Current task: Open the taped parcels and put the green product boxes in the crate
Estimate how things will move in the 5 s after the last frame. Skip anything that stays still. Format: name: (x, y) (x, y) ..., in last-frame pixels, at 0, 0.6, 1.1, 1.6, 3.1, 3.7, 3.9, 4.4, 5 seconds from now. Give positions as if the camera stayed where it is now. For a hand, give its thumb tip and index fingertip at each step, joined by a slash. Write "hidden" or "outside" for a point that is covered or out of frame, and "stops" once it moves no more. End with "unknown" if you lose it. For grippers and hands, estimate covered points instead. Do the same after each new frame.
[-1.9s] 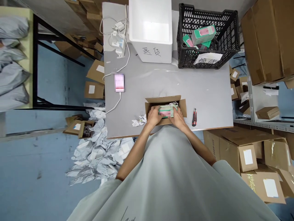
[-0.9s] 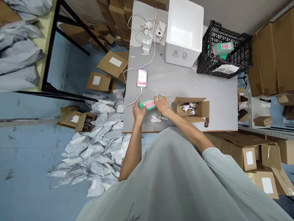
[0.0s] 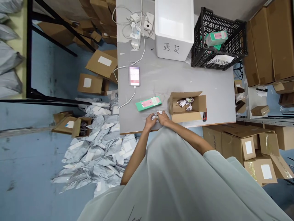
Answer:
open cardboard box with paper filler: (187, 107) (187, 107) (187, 107) (187, 107) (184, 105) (172, 113) (159, 119) (130, 121) (124, 123)
crumpled paper scraps: (157, 115) (149, 118) (145, 119) (147, 118) (181, 105) (171, 112) (161, 118) (135, 119) (137, 119)
left hand: (158, 117)/(155, 113) (144, 120)/(143, 117) (128, 128)/(116, 124) (150, 122)/(143, 115) (176, 110)/(172, 106) (163, 122)/(161, 118) (152, 129)/(148, 126) (110, 129)/(107, 125) (123, 112)/(124, 102)
right hand: (159, 119)/(157, 114) (163, 122)/(161, 117) (156, 127)/(158, 114) (149, 124)/(150, 114) (201, 104)/(199, 102) (189, 110)/(185, 109) (177, 116)/(174, 112) (143, 125)/(143, 116) (155, 106)/(151, 97)

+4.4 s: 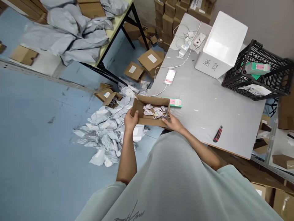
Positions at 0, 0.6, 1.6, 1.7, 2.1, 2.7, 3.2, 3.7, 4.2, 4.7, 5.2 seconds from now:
green and pink product box: (174, 103) (169, 102) (210, 122) (210, 122) (211, 123) (217, 127) (215, 127) (216, 126) (217, 125) (218, 124) (220, 124)
left hand: (137, 111)/(135, 107) (155, 102)/(159, 95) (211, 131)/(204, 125) (213, 131)/(206, 125) (210, 132)/(205, 123) (217, 135)/(213, 133) (215, 139)/(209, 130) (217, 137)/(212, 132) (215, 136)/(213, 131) (219, 137)/(212, 127) (218, 136)/(210, 125)
right hand: (162, 119)/(164, 112) (176, 108)/(176, 99) (212, 130)/(210, 128) (214, 131)/(210, 128) (218, 121)/(224, 115) (229, 122)/(224, 119) (221, 122)/(224, 117) (224, 122)/(226, 115) (227, 123)/(227, 115) (226, 122)/(227, 116) (229, 123)/(228, 116)

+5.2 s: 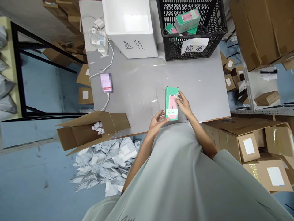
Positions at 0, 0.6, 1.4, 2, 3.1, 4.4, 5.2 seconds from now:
green and pink product box: (172, 103) (174, 105) (165, 107) (152, 108) (147, 109) (159, 103) (133, 69)
left hand: (169, 118)/(164, 110) (173, 119)/(172, 112) (162, 124)/(160, 113) (135, 120)/(135, 107) (143, 125)/(144, 112) (150, 112)/(152, 105) (124, 75)/(126, 72)
right hand: (173, 98)/(176, 90) (177, 97)/(178, 90) (166, 98)/(165, 92) (153, 104)/(157, 98) (139, 109)/(147, 100) (156, 107)/(164, 98) (130, 73)/(138, 75)

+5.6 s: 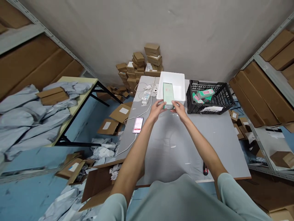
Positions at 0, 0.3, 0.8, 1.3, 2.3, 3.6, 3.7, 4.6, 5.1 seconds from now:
open cardboard box with paper filler: (105, 182) (105, 182) (105, 182) (105, 182) (140, 163) (104, 163) stops
crumpled paper scraps: (115, 171) (115, 171) (115, 171) (115, 171) (128, 170) hidden hidden hidden hidden
left hand: (166, 102)/(164, 100) (164, 94)/(162, 95) (163, 94)/(162, 94) (157, 148)/(159, 146) (94, 189)/(100, 184) (119, 196)/(124, 188) (119, 189)/(123, 179) outside/(229, 216) outside
right hand: (171, 100)/(172, 102) (167, 92)/(168, 97) (166, 93)/(164, 94) (160, 140)/(161, 141) (129, 180)/(136, 174) (135, 200)/(142, 193) (142, 196)/(148, 190) outside outside

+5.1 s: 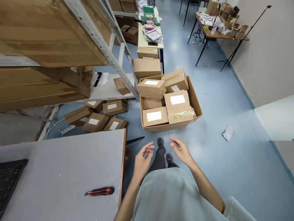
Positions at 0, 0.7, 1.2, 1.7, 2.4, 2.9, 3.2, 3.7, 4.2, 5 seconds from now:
taped parcel with blue-edged label: (178, 106) (178, 106) (177, 107) (157, 106) outside outside outside stops
brown parcel with yellow tape: hidden hidden hidden (182, 113) (182, 113) (182, 113) (182, 113) (182, 113) (181, 112) (140, 122)
left hand: (153, 151)/(153, 144) (153, 112)/(154, 109) (170, 101)/(166, 97) (145, 113)/(138, 112) outside outside outside (137, 152)/(138, 146) (173, 115)/(171, 113) (111, 136)/(107, 134)
right hand: (170, 144)/(168, 139) (181, 108)/(182, 109) (184, 95)/(187, 95) unknown

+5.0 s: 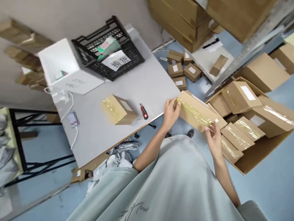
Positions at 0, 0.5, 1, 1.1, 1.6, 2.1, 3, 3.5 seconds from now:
brown parcel with yellow tape: (198, 112) (138, 104) (134, 103) stops
taped parcel with white label: (241, 96) (241, 96) (241, 96) (241, 96) (241, 96) (243, 96) (181, 96) (145, 96)
left hand: (179, 103)/(179, 98) (115, 93)/(120, 92) (129, 97)/(132, 94) (146, 101)/(150, 97) (210, 115)/(212, 113) (248, 111)/(243, 105) (168, 113)/(170, 111) (153, 113)/(152, 112)
right hand: (205, 127)/(212, 119) (125, 117)/(131, 113) (139, 119)/(143, 116) (161, 121)/(165, 119) (236, 133)/(234, 131) unknown

